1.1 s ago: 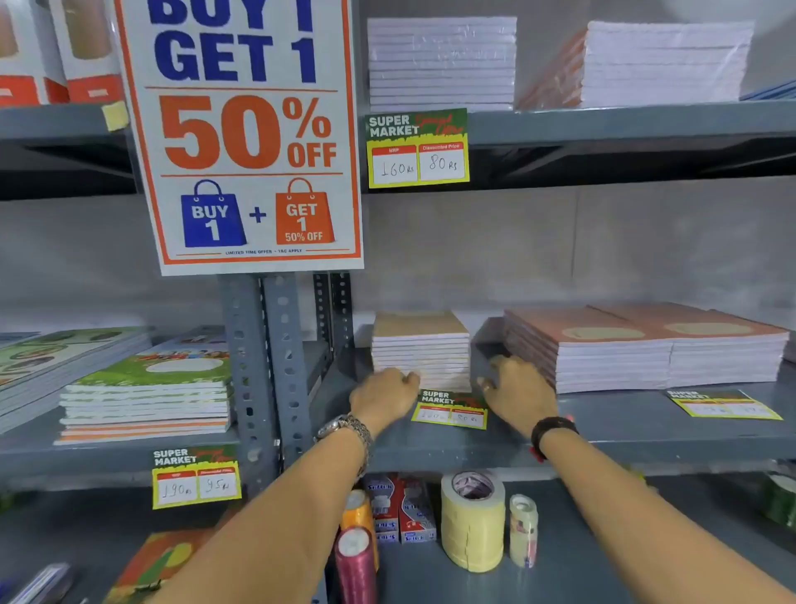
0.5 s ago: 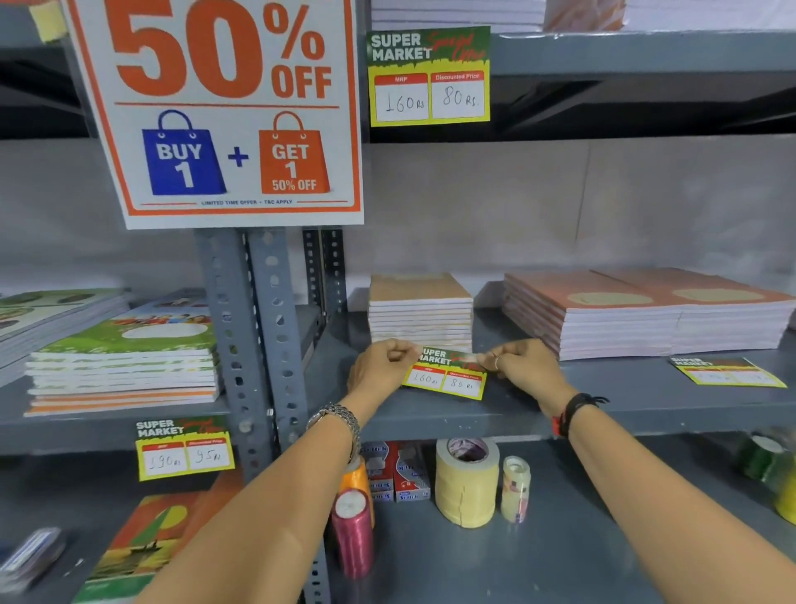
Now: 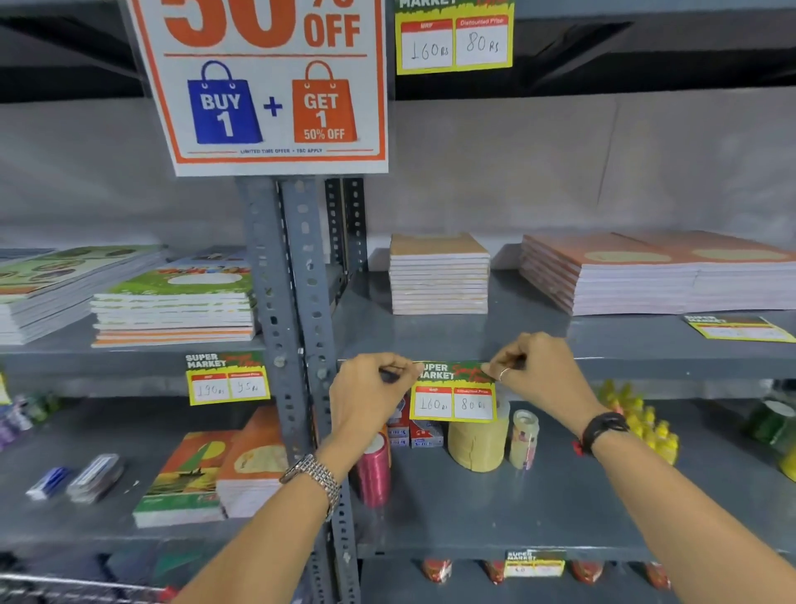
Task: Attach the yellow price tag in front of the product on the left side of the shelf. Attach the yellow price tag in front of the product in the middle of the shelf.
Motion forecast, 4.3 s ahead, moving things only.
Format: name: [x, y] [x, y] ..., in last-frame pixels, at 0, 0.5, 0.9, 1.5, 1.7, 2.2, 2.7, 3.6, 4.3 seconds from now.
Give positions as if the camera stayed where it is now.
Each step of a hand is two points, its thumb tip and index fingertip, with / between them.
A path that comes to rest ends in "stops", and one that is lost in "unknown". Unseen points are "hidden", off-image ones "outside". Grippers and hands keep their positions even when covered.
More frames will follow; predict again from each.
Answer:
yellow price tag marked 160/80: [453, 392] [452, 388] [452, 390] [451, 390] [453, 389] [450, 389] [454, 390] [518, 393] [518, 393]
yellow price tag marked 246/164: [739, 328] [739, 328] [739, 328] [739, 328] [739, 328] [739, 328] [739, 328] [758, 329] outside
left hand: [422, 363]/[415, 369] [421, 360]/[411, 365] [441, 360]/[417, 347] [442, 359]/[438, 337] [438, 356]/[440, 340] [441, 361]/[437, 340] [448, 363]/[439, 336] [714, 309]/[714, 339] [757, 332]/[745, 333]
right hand: [486, 366]/[491, 372] [488, 362]/[491, 369] [461, 361]/[493, 350] [472, 360]/[484, 338] [482, 360]/[482, 337] [452, 367]/[482, 337] [462, 380]/[483, 337] [767, 309]/[791, 323] outside

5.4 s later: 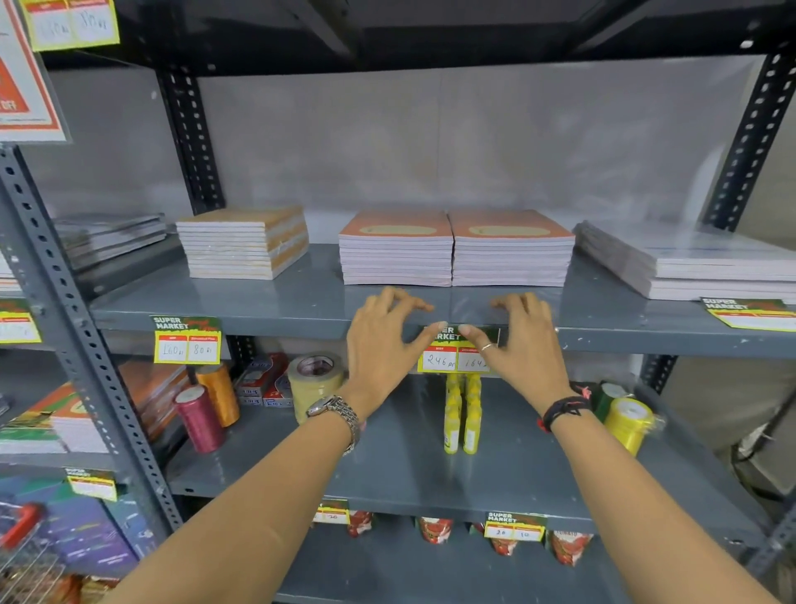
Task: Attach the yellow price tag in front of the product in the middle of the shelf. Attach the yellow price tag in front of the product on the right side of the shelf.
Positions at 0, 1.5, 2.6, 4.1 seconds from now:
yellow price tag marked 246/164: [456, 351] [460, 351] [483, 348] [483, 348]
yellow price tag marked 400/200: [752, 314] [752, 314] [764, 316] [767, 363]
left hand: [443, 321]/[427, 310] [454, 314]/[446, 309] [747, 274]/[714, 295] [760, 335]/[743, 317]
right hand: [464, 326]/[492, 310] [478, 335]/[492, 313] [786, 292]/outside [784, 338]/[785, 318]

